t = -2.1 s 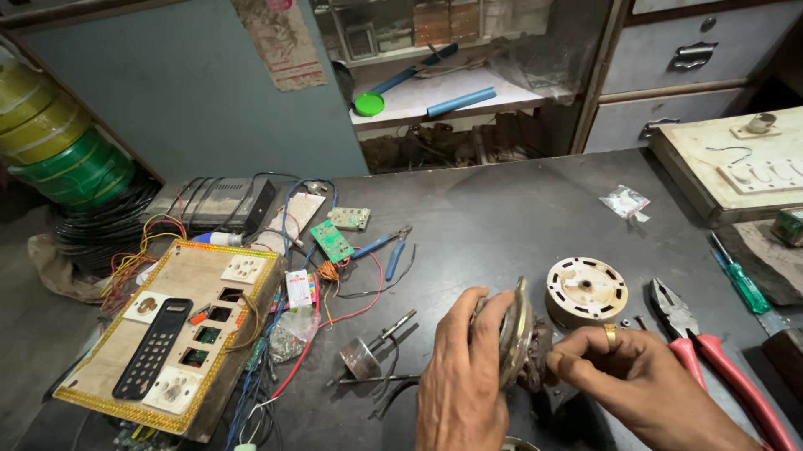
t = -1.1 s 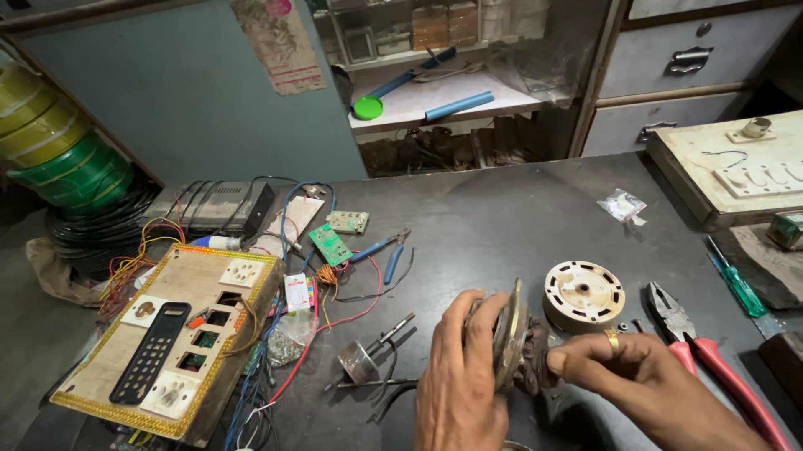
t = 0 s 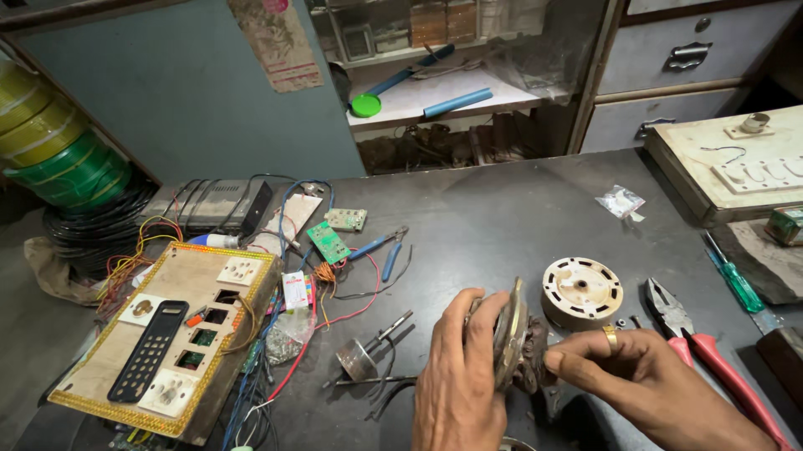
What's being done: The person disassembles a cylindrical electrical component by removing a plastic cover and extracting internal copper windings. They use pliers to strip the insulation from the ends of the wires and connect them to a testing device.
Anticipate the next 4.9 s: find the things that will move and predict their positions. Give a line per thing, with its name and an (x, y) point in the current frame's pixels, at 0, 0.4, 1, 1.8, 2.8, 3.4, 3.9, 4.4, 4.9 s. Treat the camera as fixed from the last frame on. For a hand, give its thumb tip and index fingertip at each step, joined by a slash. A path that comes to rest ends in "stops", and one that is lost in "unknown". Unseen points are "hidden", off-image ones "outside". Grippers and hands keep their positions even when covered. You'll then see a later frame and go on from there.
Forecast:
motor stator with copper windings: (514, 341) (517, 342) (511, 339) (513, 341) (510, 340) (510, 340) (511, 341) (497, 335) (514, 343)
left hand: (481, 381)/(498, 293) (483, 378)/(502, 295) (489, 394)/(492, 290) (491, 388)/(494, 291) (507, 370)/(487, 289) (521, 374)/(484, 283) (519, 377)/(485, 286) (508, 367)/(470, 281) (518, 382)/(489, 289)
right hand: (564, 365)/(552, 370) (567, 363)/(566, 369) (567, 357)/(557, 365) (569, 359)/(558, 360) (563, 356)/(548, 358) (578, 343)/(566, 349) (569, 355)/(571, 360) (586, 362)/(585, 362) (561, 346)/(563, 359)

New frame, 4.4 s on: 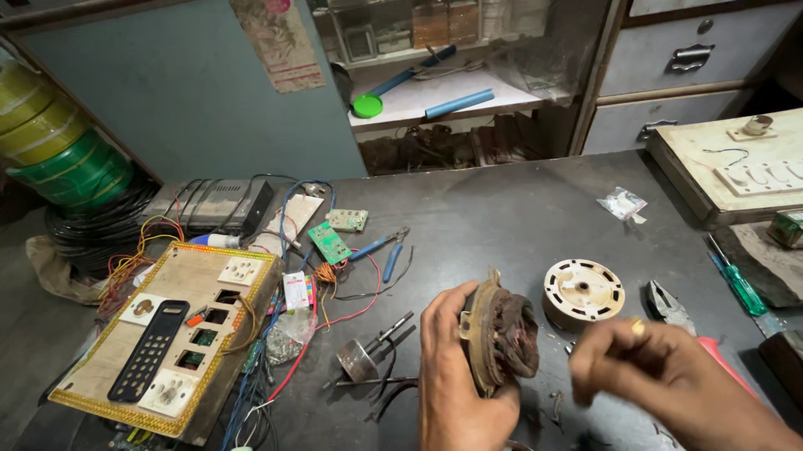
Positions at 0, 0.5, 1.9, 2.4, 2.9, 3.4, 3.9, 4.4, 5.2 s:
motor stator with copper windings: (498, 336) (514, 344) (498, 349) (499, 338) stops
left hand: (509, 368)/(471, 281) (518, 384)/(489, 290) (548, 392)/(467, 328) (528, 388)/(475, 350) (485, 374)/(470, 320) (463, 347)/(466, 332) (460, 334)/(455, 333) (468, 338)/(456, 321) (515, 371)/(501, 334)
right hand: (587, 364)/(586, 363) (562, 347)/(564, 360) (547, 355)/(536, 338) (550, 350)/(540, 326) (545, 388)/(537, 342) (538, 357)/(529, 345) (540, 356)/(531, 337) (542, 355)/(533, 333) (548, 351)/(540, 334)

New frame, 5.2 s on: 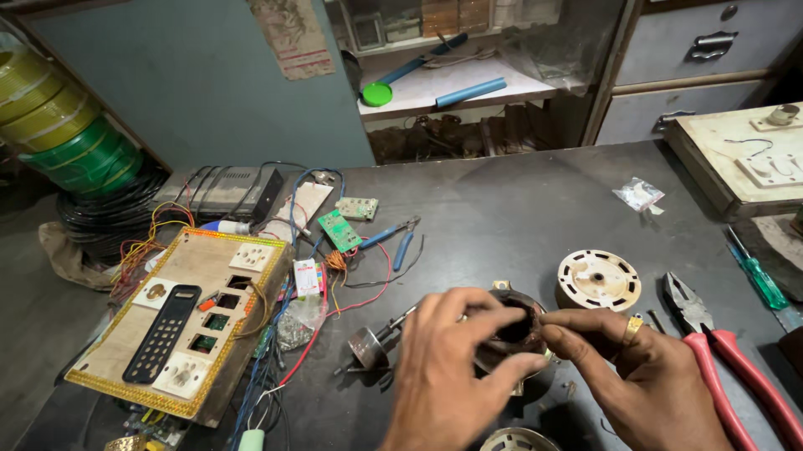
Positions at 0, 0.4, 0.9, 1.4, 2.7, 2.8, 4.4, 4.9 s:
left hand: (529, 359)/(516, 322) (534, 353)/(531, 339) (532, 342)/(529, 333) (545, 349)/(530, 328) (535, 347)/(532, 322) (535, 346)/(532, 322) (537, 361)/(530, 345) (540, 358)/(532, 340)
right hand: (561, 341)/(553, 324) (569, 340)/(557, 316) (546, 354)/(533, 332) (551, 355)/(542, 336) (540, 368)/(532, 327) (541, 363)/(533, 324) unknown

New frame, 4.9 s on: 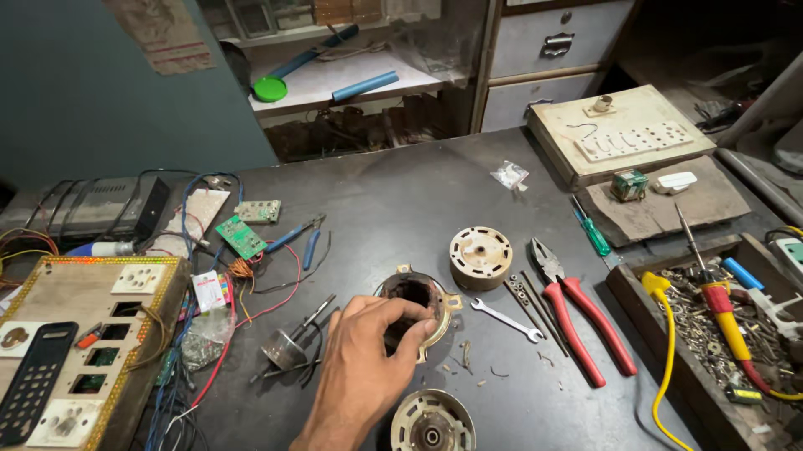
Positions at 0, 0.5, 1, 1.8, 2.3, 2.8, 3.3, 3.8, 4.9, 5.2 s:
red and yellow soldering iron: (720, 304) (749, 296) (748, 294) hidden hidden hidden hidden hidden hidden hidden
left hand: (432, 326)/(426, 312) (430, 326)/(426, 311) (431, 326)/(425, 310) (415, 314)/(411, 307) (416, 314)/(411, 305) (419, 318)/(413, 304) (418, 315)/(411, 306) (414, 314)/(410, 307) (405, 316)/(402, 307) (403, 311)/(403, 304)

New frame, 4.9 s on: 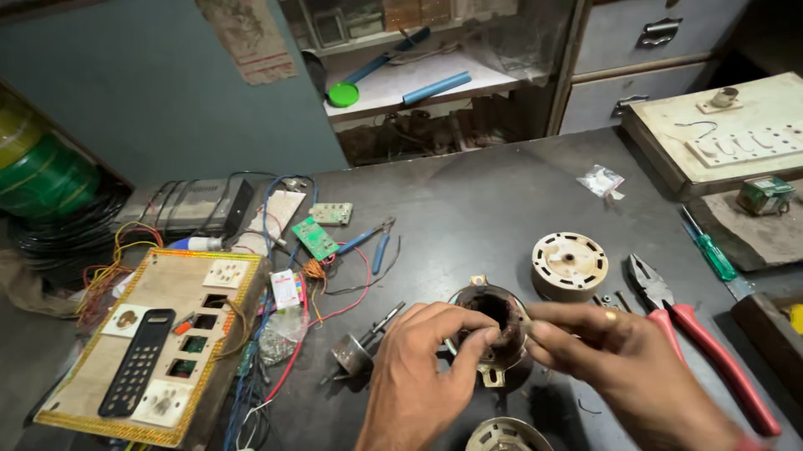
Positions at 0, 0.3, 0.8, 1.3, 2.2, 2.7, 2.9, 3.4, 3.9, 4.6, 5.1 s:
left hand: (490, 336)/(486, 325) (488, 331)/(487, 323) (492, 331)/(489, 325) (489, 331)/(488, 322) (463, 329)/(456, 325) (470, 335)/(466, 330) (470, 336)/(467, 331) (470, 334)/(465, 331) (459, 322)/(458, 318) (494, 372)/(488, 353) (469, 400)/(462, 390)
right hand: (554, 337)/(547, 322) (536, 335)/(529, 326) (519, 328)/(508, 326) (516, 331)/(506, 332) (511, 344)/(507, 334) (504, 344)/(500, 341) (503, 345)/(501, 340) (497, 344)/(495, 339) (544, 308)/(533, 305) (536, 323)/(531, 322) (513, 366)/(503, 354)

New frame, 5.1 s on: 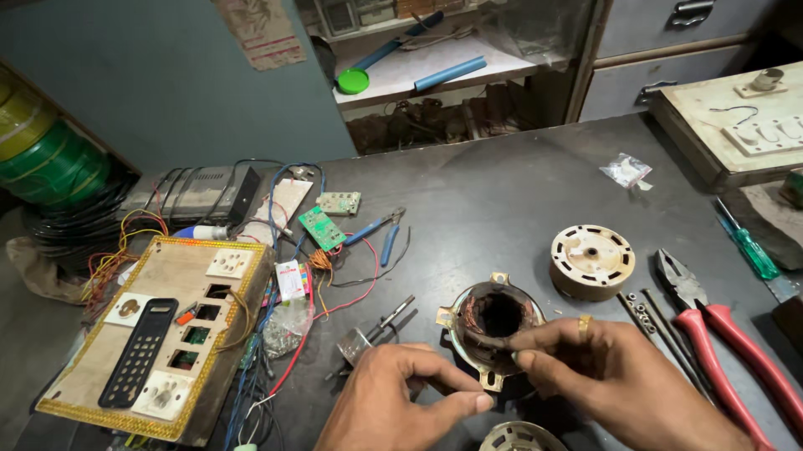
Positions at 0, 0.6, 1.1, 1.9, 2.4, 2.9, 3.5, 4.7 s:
left hand: (482, 402)/(474, 390) (481, 411)/(469, 412) (482, 413)/(469, 412) (475, 413)/(467, 412) (475, 415)/(466, 413) (478, 404)/(467, 393) (499, 357)/(498, 326) (520, 356)/(519, 337)
right hand: (529, 366)/(517, 353) (510, 394)/(502, 381) (507, 397)/(501, 387) (547, 348)/(540, 337) (526, 366)/(515, 361) (563, 322)/(550, 351) (538, 354)/(524, 343) (548, 371)/(545, 344)

